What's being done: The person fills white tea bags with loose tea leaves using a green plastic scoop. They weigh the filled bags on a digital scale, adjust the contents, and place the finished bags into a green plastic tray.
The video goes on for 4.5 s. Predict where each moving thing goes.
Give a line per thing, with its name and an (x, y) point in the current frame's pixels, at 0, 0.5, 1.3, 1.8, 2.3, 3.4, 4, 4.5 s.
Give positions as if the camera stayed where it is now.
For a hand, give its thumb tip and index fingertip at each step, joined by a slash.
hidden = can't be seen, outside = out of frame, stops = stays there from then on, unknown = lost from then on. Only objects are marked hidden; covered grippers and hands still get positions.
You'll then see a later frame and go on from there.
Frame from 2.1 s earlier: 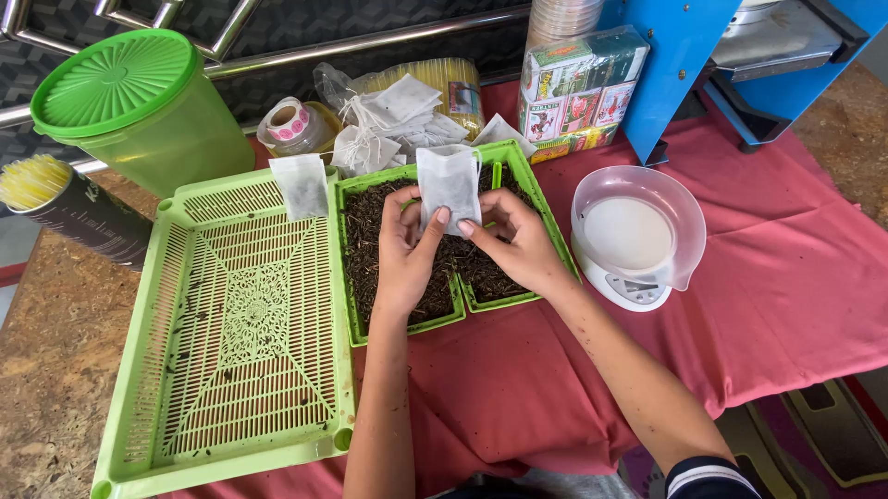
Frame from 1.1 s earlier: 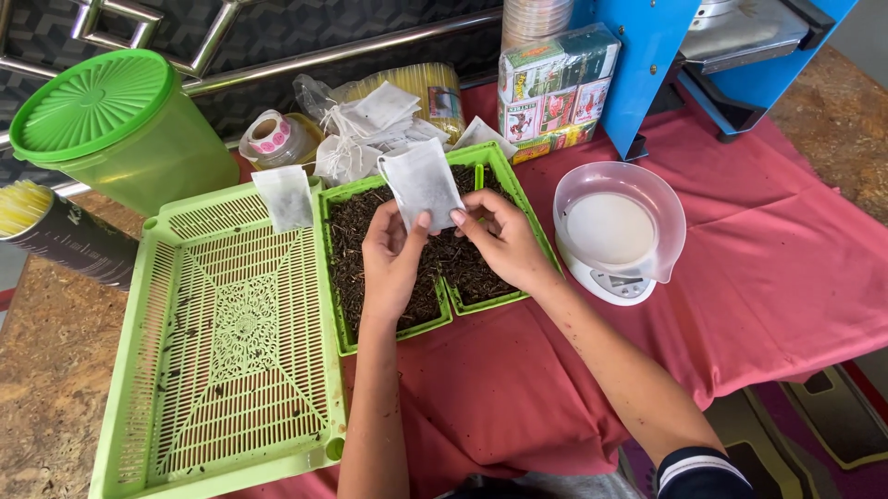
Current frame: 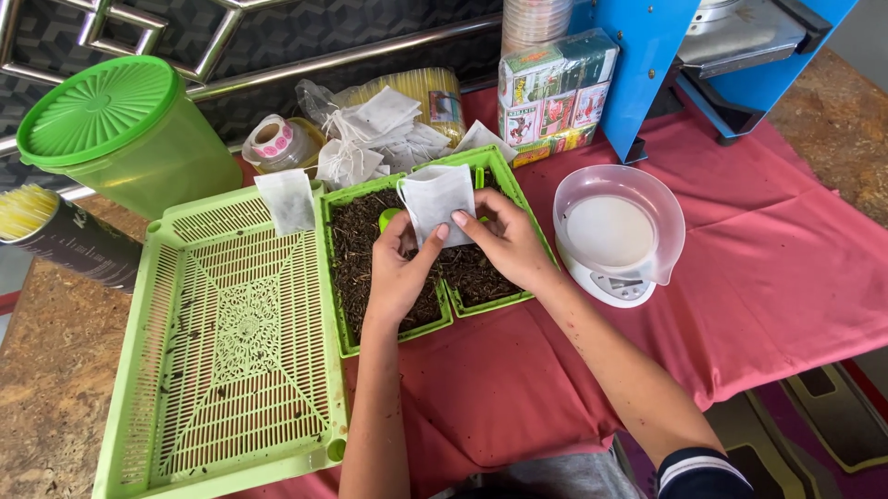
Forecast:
white filled tea bag: (440, 205) (433, 207) (444, 198) (485, 208) (617, 216) (615, 183) stops
left hand: (447, 231)/(436, 225) (436, 221)/(429, 219) (446, 227)/(440, 228) (488, 236)/(477, 231) (618, 244)/(599, 229) (579, 195)/(563, 172) (576, 196)/(552, 172) (576, 187)/(556, 172)
right hand: (462, 217)/(459, 209) (451, 226)/(449, 211) (598, 363)/(608, 320) (623, 338)/(639, 297) (712, 245)/(716, 225) (706, 182)/(696, 181) (707, 183)/(685, 185) (722, 175)/(697, 181)

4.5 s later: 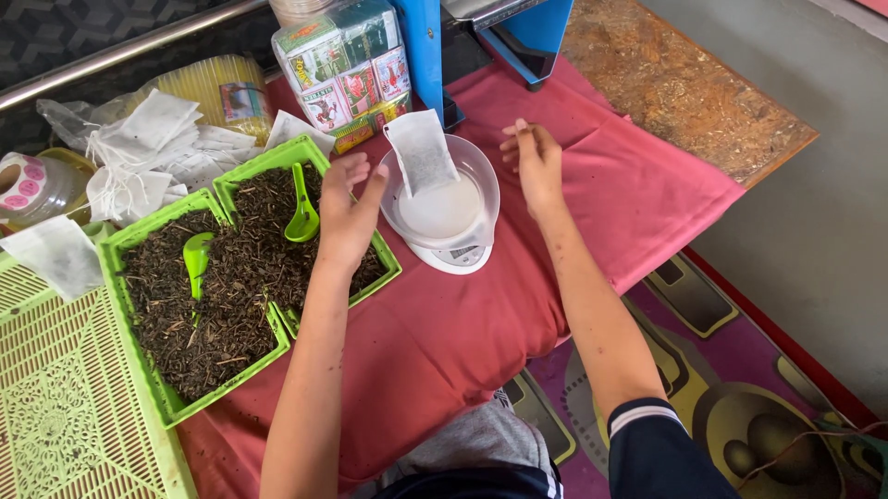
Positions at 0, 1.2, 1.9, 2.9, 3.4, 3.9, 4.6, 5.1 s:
white filled tea bag: (422, 152) (422, 151) (422, 151) (421, 149) (423, 149) (425, 151) (258, 181) (132, 254)
left hand: (382, 165)/(364, 153) (395, 132)/(387, 136) (389, 123)/(385, 131) (387, 122)/(383, 131) (389, 122)/(385, 122) (389, 130)/(386, 125) (239, 192)/(227, 150) (177, 274)/(146, 256)
right hand: (522, 123)/(505, 132) (524, 115)/(500, 118) (523, 116)/(500, 119) (489, 128)/(475, 127) (472, 106)/(467, 104) (439, 117)/(437, 113) (274, 117)/(274, 124) (189, 264)/(180, 248)

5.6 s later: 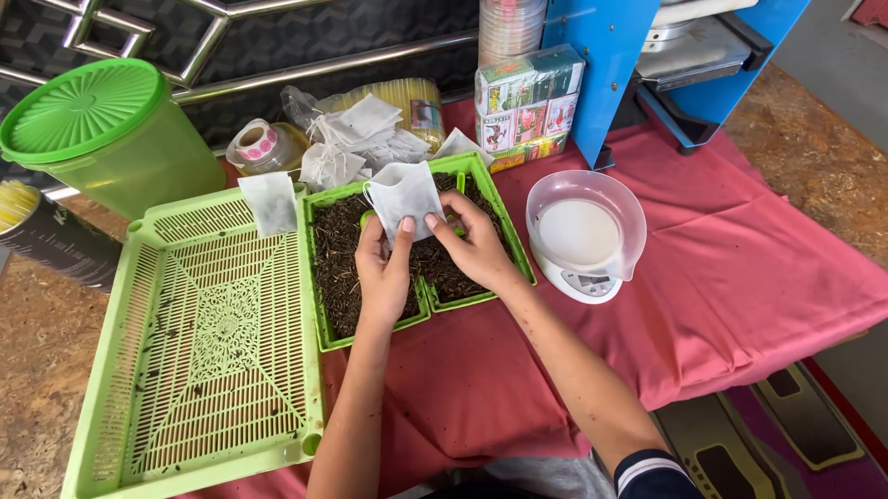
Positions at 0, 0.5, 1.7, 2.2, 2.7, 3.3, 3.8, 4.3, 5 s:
white filled tea bag: (405, 201) (420, 184) (417, 179) (416, 178) (421, 179) (428, 200) (449, 190) (450, 188) (421, 196)
left hand: (408, 222)/(406, 216) (415, 225)/(411, 215) (403, 224)/(404, 220) (400, 224)/(401, 222) (404, 229)/(402, 228) (421, 230)/(414, 221) (439, 243)/(442, 209) (441, 244)/(443, 208) (402, 224)/(389, 213)
right hand: (429, 217)/(423, 211) (438, 213)/(438, 206) (431, 214)/(427, 208) (432, 210)/(430, 210) (435, 211)/(431, 201) (434, 212)/(431, 194) (467, 187)/(451, 174) (471, 186)/(452, 180) (456, 197)/(446, 182)

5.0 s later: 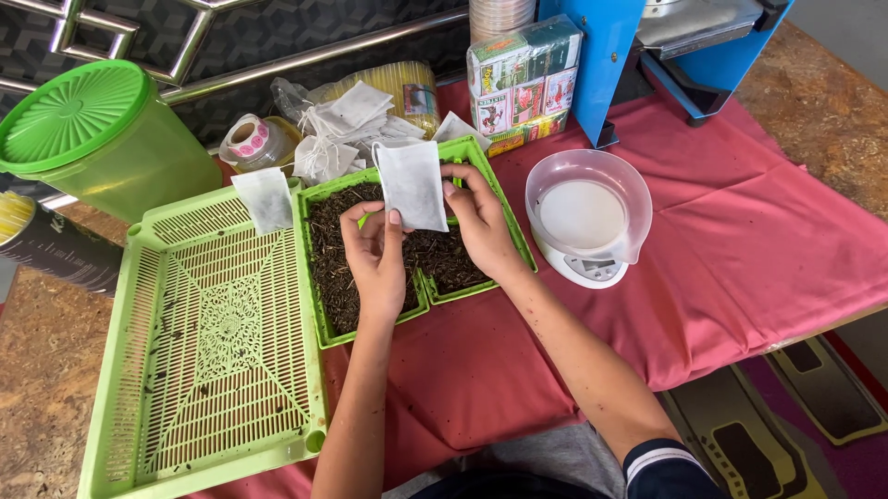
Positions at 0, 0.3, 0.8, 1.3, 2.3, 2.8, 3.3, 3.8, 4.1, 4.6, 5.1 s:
white filled tea bag: (412, 186) (406, 179) (375, 194) (351, 192) (356, 190) (376, 191) (367, 194) (375, 196) (376, 198) (382, 200) (387, 194)
small brown tea stem: hidden hidden hidden hidden (414, 200) (410, 208) (406, 213) (402, 218) (398, 223) (401, 219) (405, 210)
left hand: (394, 217)/(380, 205) (396, 214)/(388, 199) (401, 215)/(393, 201) (376, 215)/(366, 203) (376, 213)/(366, 198) (394, 216)/(380, 200) (393, 213)/(377, 198) (398, 220)/(380, 200) (395, 224)/(383, 202) (398, 224)/(394, 204) (398, 214)/(391, 200)
right hand: (448, 185)/(438, 170) (435, 197)/(426, 187) (419, 213)/(411, 200) (414, 260)/(410, 253) (428, 211)/(428, 201) (423, 215)/(421, 206) (418, 218)/(416, 209) (415, 222)/(413, 204) (414, 221)/(411, 207) (415, 213)/(419, 214) (420, 203)/(421, 217)

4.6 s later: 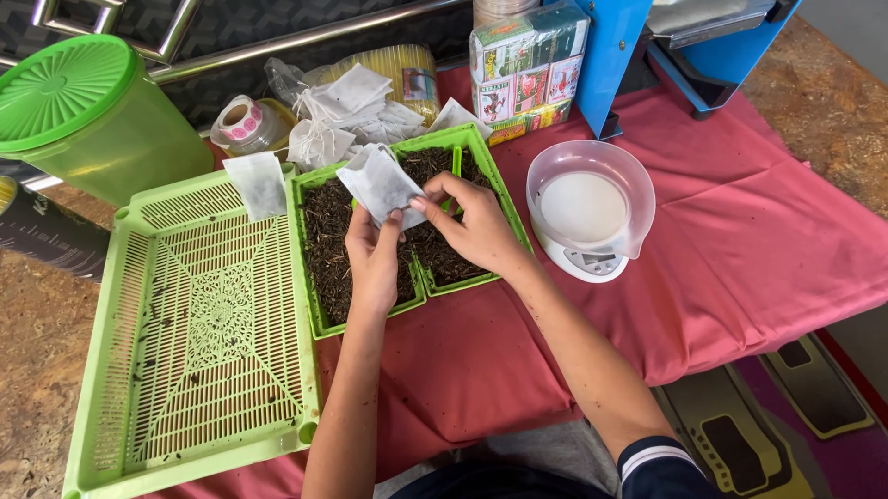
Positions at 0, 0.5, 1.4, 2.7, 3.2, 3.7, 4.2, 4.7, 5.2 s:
white filled tea bag: (382, 189) (387, 182) (383, 190) (398, 195) (404, 198) (412, 182) (408, 186) (415, 180) (414, 165)
left hand: (397, 214)/(393, 193) (398, 203)/(391, 188) (380, 201)/(383, 197) (406, 203)/(403, 204) (411, 202)/(408, 204) (420, 210)/(408, 198) (403, 209)/(398, 197) (411, 211)/(405, 195) (411, 210)/(404, 193)
right hand: (416, 202)/(420, 203) (421, 193)/(422, 206) (416, 213)/(415, 209) (419, 212)/(414, 190) (422, 201)/(417, 192) (427, 192)/(426, 178) (425, 195)/(422, 181) (426, 196)/(425, 182) (433, 196)/(431, 178)

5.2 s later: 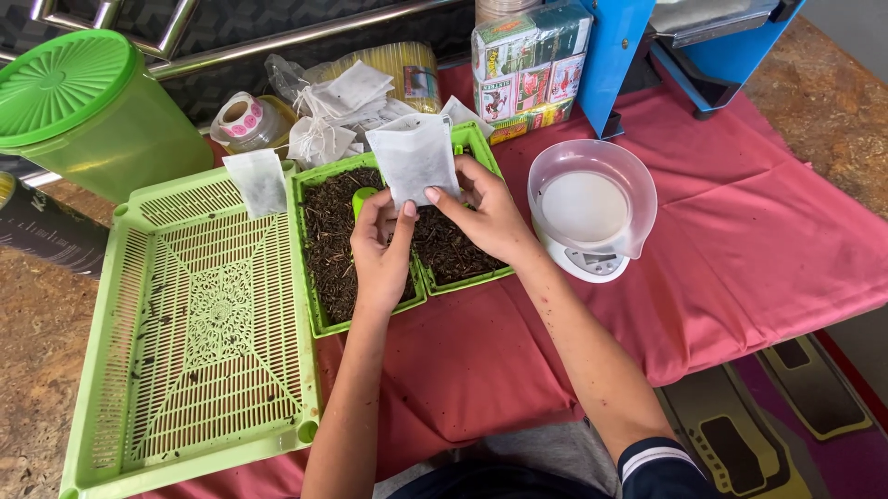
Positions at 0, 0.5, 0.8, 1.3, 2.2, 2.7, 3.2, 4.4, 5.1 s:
white filled tea bag: (415, 162) (405, 155) (411, 147) (407, 148) (408, 174) (407, 189) (405, 194) (410, 170) (411, 181)
right hand: (433, 194)/(431, 175) (423, 200)/(421, 190) (430, 189)/(429, 183) (428, 191)/(425, 183) (427, 195)/(422, 181) (419, 197)/(415, 186) (433, 187)/(429, 183) (434, 177)/(441, 157) (439, 187)/(416, 181)

